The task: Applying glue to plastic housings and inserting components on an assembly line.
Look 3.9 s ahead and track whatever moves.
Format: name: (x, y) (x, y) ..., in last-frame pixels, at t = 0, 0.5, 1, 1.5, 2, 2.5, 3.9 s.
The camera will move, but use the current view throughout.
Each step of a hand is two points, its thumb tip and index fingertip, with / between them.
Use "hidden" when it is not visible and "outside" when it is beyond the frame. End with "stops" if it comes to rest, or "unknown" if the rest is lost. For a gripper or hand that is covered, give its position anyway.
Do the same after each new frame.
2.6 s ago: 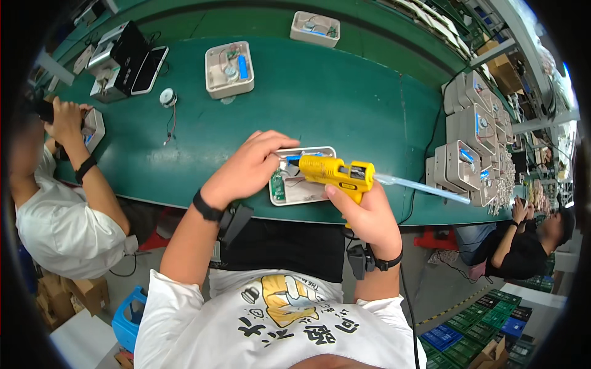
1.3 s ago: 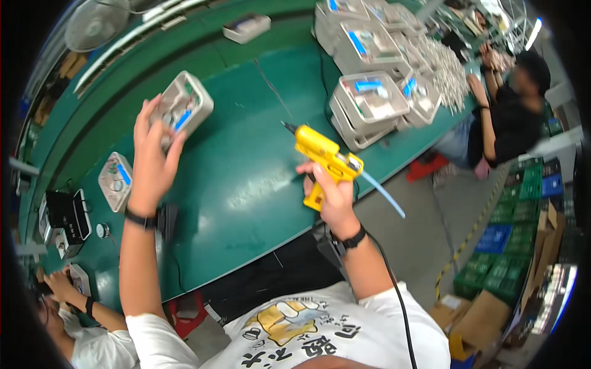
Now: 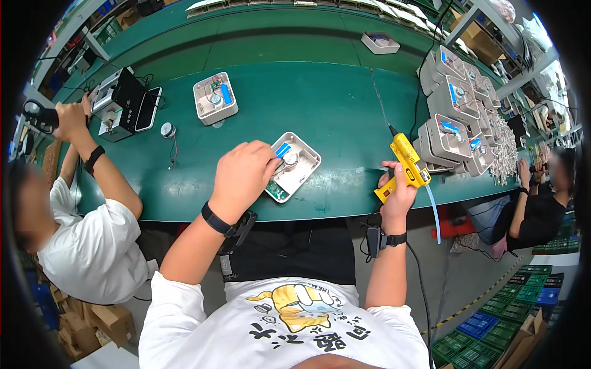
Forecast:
yellow hot glue gun: hidden (400, 165) (323, 170) (336, 174) (351, 180) (358, 180) (342, 179)
beige plastic housing: (291, 166) (296, 180) (295, 184) stops
blue cylindrical battery: (282, 150) (299, 165) (263, 140) (278, 151) (291, 159) (294, 166) (289, 167)
left hand: (277, 163)/(270, 159) (283, 168)/(278, 163) (271, 155)/(269, 148) (271, 158)/(273, 145) (284, 167)/(279, 159) (288, 169)/(283, 160) (284, 170)/(291, 160)

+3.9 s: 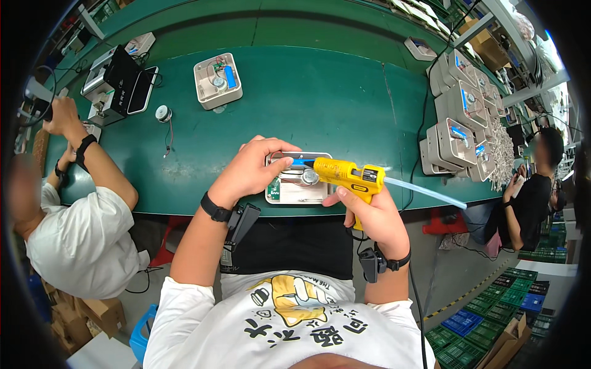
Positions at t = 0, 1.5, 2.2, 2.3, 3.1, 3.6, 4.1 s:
yellow hot glue gun: (352, 176) (409, 167) (409, 165) (408, 167) (402, 171) (326, 180) (341, 179)
beige plastic housing: (299, 179) (334, 113) (365, 13) stops
beige plastic housing: (218, 80) (218, 80) (222, 81) (236, 95) (295, 189) stops
blue cylindrical battery: (301, 162) (324, 102) (338, 8) (338, 8) (338, 8) hidden hidden
blue cylindrical battery: (230, 77) (230, 77) (233, 77) (237, 85) (299, 174) (268, 142) (283, 150)
left hand: (289, 162)/(297, 152) (292, 98)/(297, 95) (232, 112)/(216, 79) (239, 120)/(226, 83) (289, 178)/(286, 170) (273, 155)/(273, 146) (275, 159)/(275, 143)
right hand: (338, 188)/(333, 178) (400, 170)/(391, 168) (401, 168)/(393, 167) (401, 169)/(393, 168) (393, 179)/(387, 177) (320, 196)/(313, 187) (332, 193)/(324, 185)

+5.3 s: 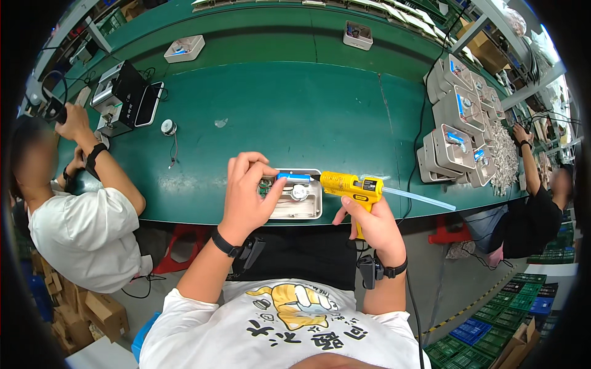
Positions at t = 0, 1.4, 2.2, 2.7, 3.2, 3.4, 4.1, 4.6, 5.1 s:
yellow hot glue gun: (353, 188) (356, 199) (346, 191) (336, 194) (373, 176) (393, 175) (392, 174) (403, 150) (407, 149)
beige plastic housing: (293, 195) (292, 195) (299, 197) (298, 197) (291, 183) (288, 126) (304, 40) stops
beige plastic housing: (185, 48) (185, 48) (185, 48) (185, 48) (185, 48) (185, 48) (202, 42) (211, 49) (216, 48)
blue cylindrical battery: (294, 177) (294, 178) (296, 184) (285, 181) (277, 169) (276, 112) (259, 25) stops
blue cylindrical battery: (180, 53) (180, 53) (180, 53) (180, 53) (180, 53) (180, 53) (200, 45) (200, 51) (200, 50)
left hand: (283, 178)/(275, 174) (281, 178)/(288, 172) (286, 179)/(290, 172) (285, 180)/(293, 175) (273, 162)/(283, 156) (265, 118)/(272, 118) (237, 57)/(225, 43) (259, 49)/(225, 44) (256, 51)/(227, 42)
right hand: (345, 198)/(339, 190) (347, 208)/(340, 201) (337, 205)/(334, 198) (325, 206)/(326, 200) (362, 185)/(353, 183) (385, 180)/(376, 181) (386, 182)/(376, 184) (406, 175)/(399, 174) (410, 168)/(402, 170)

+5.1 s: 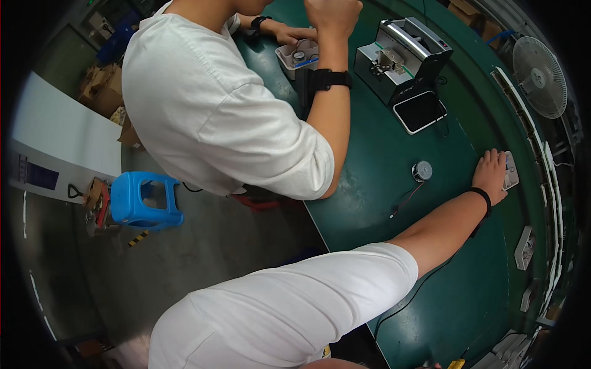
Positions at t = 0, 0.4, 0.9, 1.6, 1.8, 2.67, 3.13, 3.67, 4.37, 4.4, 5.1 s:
yellow hot glue gun: (456, 364) outside outside outside (451, 368) (437, 368) (436, 327) (439, 339) (427, 354) (426, 354) (430, 350)
beige plastic housing: (506, 171) (509, 176) (503, 263) (438, 324) (432, 314) (429, 312) (423, 310) stops
blue cylindrical battery: (506, 167) (507, 167) (516, 273) (453, 337) (445, 322) (482, 360) (496, 337) (495, 343) outside outside (479, 367)
left hand: (500, 189)/(499, 153) (501, 190)/(504, 171) (479, 253)/(488, 241) (411, 305)/(451, 299) (405, 303)/(445, 292) (432, 298)/(436, 291) (463, 289)/(462, 278) (465, 287)/(465, 285) (446, 308)/(449, 302) (445, 308)/(448, 302) (436, 304)/(444, 295)
right hand: outside/(438, 368) outside outside outside outside (426, 368)/(430, 359) (425, 329)/(427, 322) (430, 339)/(431, 329) (419, 351)/(420, 344) (419, 351)/(420, 344) (423, 348)/(423, 340)

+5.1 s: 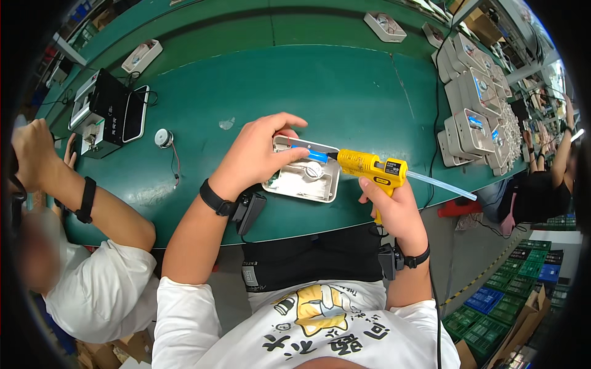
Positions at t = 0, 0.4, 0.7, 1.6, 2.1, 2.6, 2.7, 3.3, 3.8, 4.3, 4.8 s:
yellow hot glue gun: (374, 170) (372, 167) (389, 167) (387, 158) (384, 165) (378, 166) (378, 168) (376, 170) (338, 165) (339, 161) (417, 163)
beige plastic housing: (303, 170) (299, 178) (323, 173) (327, 165) (324, 167) (306, 171) (306, 173) (304, 172) (303, 175) (300, 174) (285, 126)
blue cylindrical battery: (311, 154) (312, 157) (337, 148) (336, 143) (330, 145) (308, 153) (309, 155) (310, 156) (294, 158) (292, 158) (279, 113)
left hand: (306, 153)/(301, 140) (299, 162)/(294, 152) (312, 153)/(311, 145) (313, 146)/(317, 138) (311, 149)/(316, 142) (294, 145)/(303, 144) (296, 147)/(303, 145) (295, 154)/(303, 148) (280, 165)/(305, 146) (276, 161)/(303, 143) (249, 122)/(260, 114)
right hand: (362, 180)/(359, 174) (359, 179)/(358, 170) (379, 177)/(375, 169) (382, 166)/(377, 168) (375, 175)/(371, 169) (368, 176)/(359, 170) (368, 177)/(359, 170) (363, 186)/(359, 180) (331, 182)/(328, 175) (330, 175)/(326, 167) (408, 170)/(398, 170)

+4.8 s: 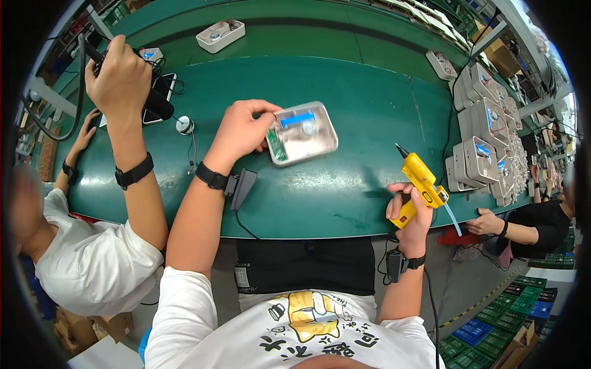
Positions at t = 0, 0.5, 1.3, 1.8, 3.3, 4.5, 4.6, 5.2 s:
yellow hot glue gun: (422, 183) (412, 179) (396, 175) (392, 175) (419, 179) (413, 185) (411, 184) (405, 194)
beige plastic housing: (301, 133) (333, 25) stops
beige plastic housing: (221, 35) (221, 35) (224, 34) (283, 104) (334, 183) (346, 184) stops
blue cylindrical battery: (297, 119) (323, 22) (323, 22) (323, 22) (323, 22) hidden hidden hidden
blue cylindrical battery: hidden hidden hidden hidden (338, 167) (360, 140) (360, 149) (353, 153)
left hand: (268, 124)/(279, 117) (282, 110)/(287, 96) (217, 48)/(213, 42) (277, 124)/(265, 124) (329, 173)/(325, 167) (350, 147)/(348, 136) (351, 151)/(351, 141) (344, 154)/(344, 143)

